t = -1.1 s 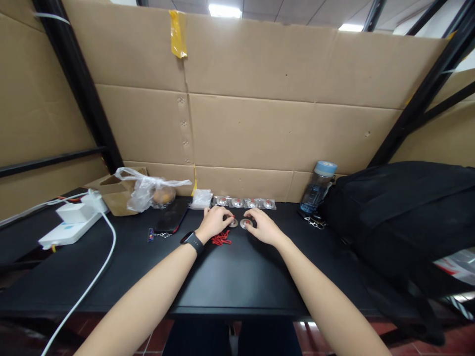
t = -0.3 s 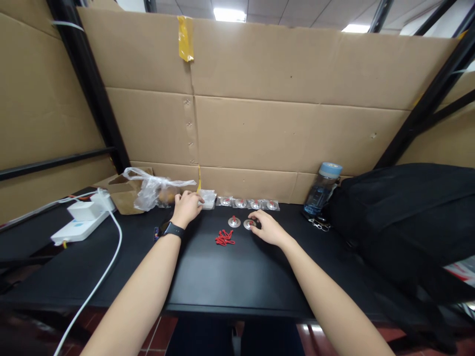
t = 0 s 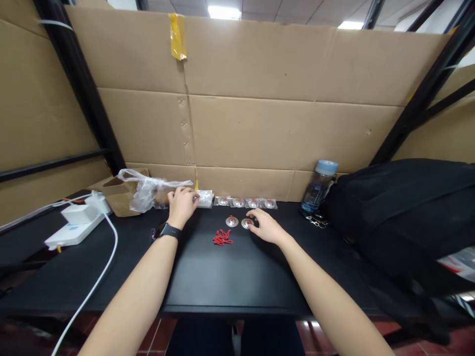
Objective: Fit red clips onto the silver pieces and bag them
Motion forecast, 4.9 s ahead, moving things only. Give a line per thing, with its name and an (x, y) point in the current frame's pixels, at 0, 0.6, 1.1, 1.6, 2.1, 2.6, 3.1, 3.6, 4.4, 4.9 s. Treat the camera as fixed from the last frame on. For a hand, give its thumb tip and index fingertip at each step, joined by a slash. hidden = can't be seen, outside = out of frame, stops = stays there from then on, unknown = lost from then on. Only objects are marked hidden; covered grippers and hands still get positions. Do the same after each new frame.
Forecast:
silver disc with red clip: (232, 222) (232, 222) (236, 222) (238, 217) (241, 211) (243, 214) (256, 205) (259, 210) (246, 219) (242, 220)
silver disc with red clip: (246, 223) (246, 224) (247, 225) (246, 220) (245, 212) (245, 214) (257, 205) (261, 211) (248, 219) (244, 220)
small clear plastic bag: (201, 196) (241, 210) (241, 209) (241, 209) (241, 209) (241, 209) (241, 209) (243, 215) (240, 217) (238, 217)
left hand: (198, 197)/(199, 199) (237, 214)/(240, 214) (235, 220)/(236, 221) (236, 216)/(236, 219) (240, 209)/(240, 213) (241, 213)/(241, 215) (237, 213)/(238, 203) (240, 230)/(244, 223) (237, 233)/(244, 228) (237, 235)/(245, 229)
right hand: (250, 226)/(246, 217) (250, 225)/(244, 220) (251, 224)/(247, 225) (251, 218)/(250, 222) (246, 210)/(247, 214) (247, 215)/(245, 206) (253, 214)/(255, 200) (256, 217)/(256, 207) (245, 226)/(247, 222) (245, 223)/(244, 222)

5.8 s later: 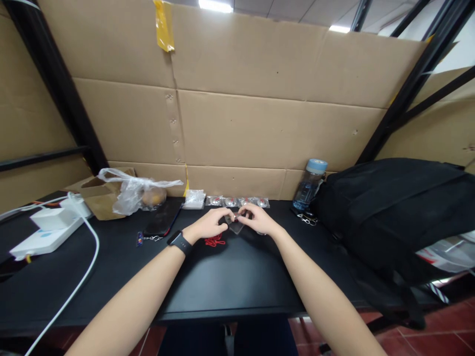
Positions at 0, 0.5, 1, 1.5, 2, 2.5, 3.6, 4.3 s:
silver disc with red clip: (235, 219) (234, 215) (233, 219) (234, 214) (234, 214) (219, 205) (224, 205) (224, 205)
silver disc with red clip: (236, 219) (235, 215) (234, 219) (234, 214) (235, 214) (220, 206) (225, 205) (225, 205)
small clear plastic bag: (235, 223) (234, 216) (233, 220) (234, 216) (234, 216) (219, 206) (224, 205) (224, 205)
left hand: (226, 225)/(235, 223) (227, 219)/(226, 218) (225, 218)/(229, 218) (227, 216)/(227, 217) (229, 217)/(227, 218) (215, 209)/(212, 210) (223, 229)/(220, 229) (213, 223)/(221, 224)
right hand: (241, 219)/(239, 216) (242, 219)/(242, 219) (243, 221)/(237, 219) (240, 214)/(238, 220) (241, 213)/(240, 215) (249, 212)/(246, 211) (261, 238)/(258, 227) (258, 231)/(256, 222)

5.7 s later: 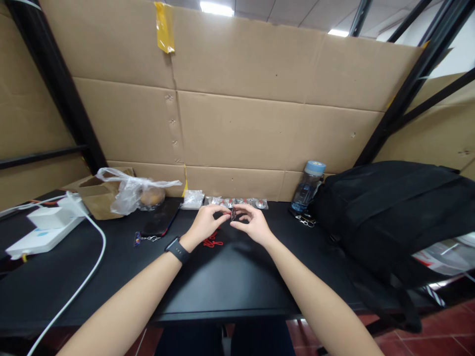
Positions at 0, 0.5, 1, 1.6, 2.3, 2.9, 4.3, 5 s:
silver metal disc: (234, 214) (233, 214) (234, 214) (234, 217) (233, 223) (237, 230) stops
silver metal disc: (260, 231) (260, 231) (260, 231) (260, 231) (260, 231) (260, 231) (233, 212) (233, 214)
red clip: (228, 213) (229, 214) (230, 216) (233, 217) (236, 222) (238, 228) stops
red clip: hidden hidden hidden hidden hidden (213, 223) (229, 213) (230, 214)
left hand: (230, 216)/(231, 214) (229, 216)/(230, 217) (231, 217)/(232, 219) (232, 218)/(232, 220) (225, 215)/(229, 216) (220, 225)/(218, 228) (231, 215)/(231, 216) (231, 216)/(231, 218)
right hand: (231, 225)/(233, 207) (231, 226)/(232, 208) (232, 227)/(234, 209) (235, 220)/(235, 220) (241, 219)/(239, 222) (254, 218)/(252, 216) (233, 224)/(234, 207) (233, 227)/(237, 214)

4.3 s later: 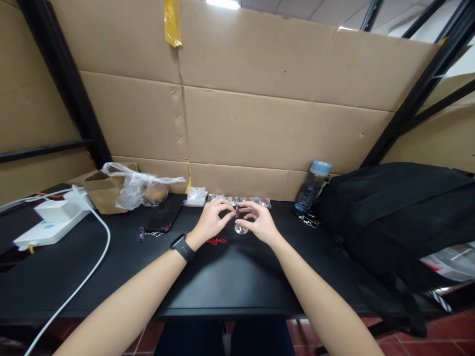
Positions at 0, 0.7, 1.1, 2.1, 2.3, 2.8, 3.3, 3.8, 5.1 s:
silver metal disc: (240, 228) (240, 228) (240, 228) (238, 229) (239, 227) (239, 225) (238, 212) (237, 214) (256, 203)
silver metal disc: (237, 211) (237, 212) (237, 213) (231, 225) (229, 221) (230, 220) (235, 211) (235, 214) (254, 203)
red clip: (241, 227) (241, 227) (241, 227) (237, 225) (239, 224) (242, 223) (241, 212) (239, 214) (253, 203)
red clip: (233, 211) (234, 212) (234, 212) hidden hidden (226, 218) (232, 211) (233, 214) hidden
left hand: (235, 213)/(235, 214) (234, 214)/(235, 217) (233, 213)/(233, 216) (235, 227)/(235, 228) (233, 222)/(232, 224) (230, 217)/(229, 219) (232, 210)/(233, 210) (233, 213)/(236, 214) (201, 199)/(203, 199)
right hand: (236, 223)/(237, 205) (237, 225)/(241, 213) (241, 212)/(235, 212) (237, 223)/(237, 224) (239, 220)/(237, 219) (243, 224)/(241, 225) (239, 213)/(240, 212) (239, 215)/(237, 205) (250, 208)/(252, 196)

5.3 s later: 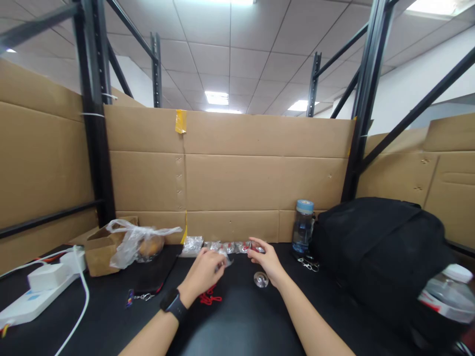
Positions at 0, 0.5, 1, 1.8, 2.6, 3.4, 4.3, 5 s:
silver metal disc: (255, 248) (252, 253) (249, 268) (234, 270) (230, 271) (230, 267) (230, 264) (230, 261)
silver metal disc: (254, 248) (250, 253) (247, 268) (233, 270) (229, 271) (229, 267) (229, 264) (229, 261)
red clip: (252, 247) (251, 253) (248, 268) hidden hidden hidden (232, 264) (232, 260)
small clear plastic bag: (225, 259) (232, 269) (229, 267) (229, 268) (229, 275) (230, 269) (228, 267) (229, 263)
left hand: (222, 264)/(224, 267) (229, 290)/(237, 284) (227, 291)/(236, 284) (225, 295)/(237, 289) (221, 275)/(225, 269) (224, 270)/(225, 268) (223, 260)/(223, 262) (222, 262)/(222, 256)
right hand: (247, 251)/(249, 239) (245, 261)/(243, 244) (245, 279)/(244, 267) (238, 275)/(239, 272) (239, 275)/(236, 267) (238, 276)/(233, 269) (234, 269)/(233, 269) (233, 265)/(237, 264)

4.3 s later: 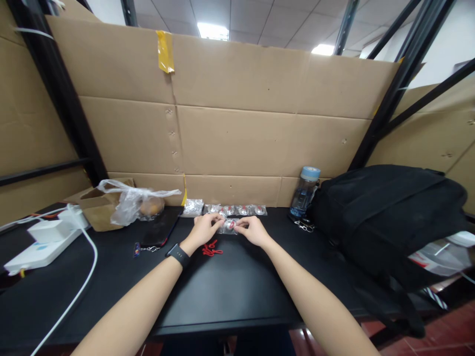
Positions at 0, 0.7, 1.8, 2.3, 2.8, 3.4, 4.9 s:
silver metal disc: (231, 224) (231, 222) (236, 215) (236, 215) (236, 215) hidden hidden
silver metal disc: (230, 224) (230, 222) (235, 215) (235, 215) (235, 215) hidden hidden
small clear plastic bag: (229, 226) (230, 224) (235, 215) (235, 215) (235, 215) hidden hidden
silver metal disc: (258, 237) (258, 237) (258, 237) (258, 237) (253, 223) (235, 221) (234, 221)
red clip: hidden hidden hidden (216, 239) (224, 225) (225, 220) (228, 223)
left hand: (224, 221)/(224, 222) (223, 222)/(223, 218) (216, 239)/(214, 239) (218, 236)/(217, 240) (225, 225)/(225, 227) (228, 221)/(229, 221) (231, 223)/(231, 224)
right hand: (234, 229)/(234, 228) (234, 225)/(237, 225) (242, 215)/(245, 212) (263, 246)/(257, 233) (255, 234)/(253, 221) (235, 234)/(235, 217) (233, 227)/(234, 227)

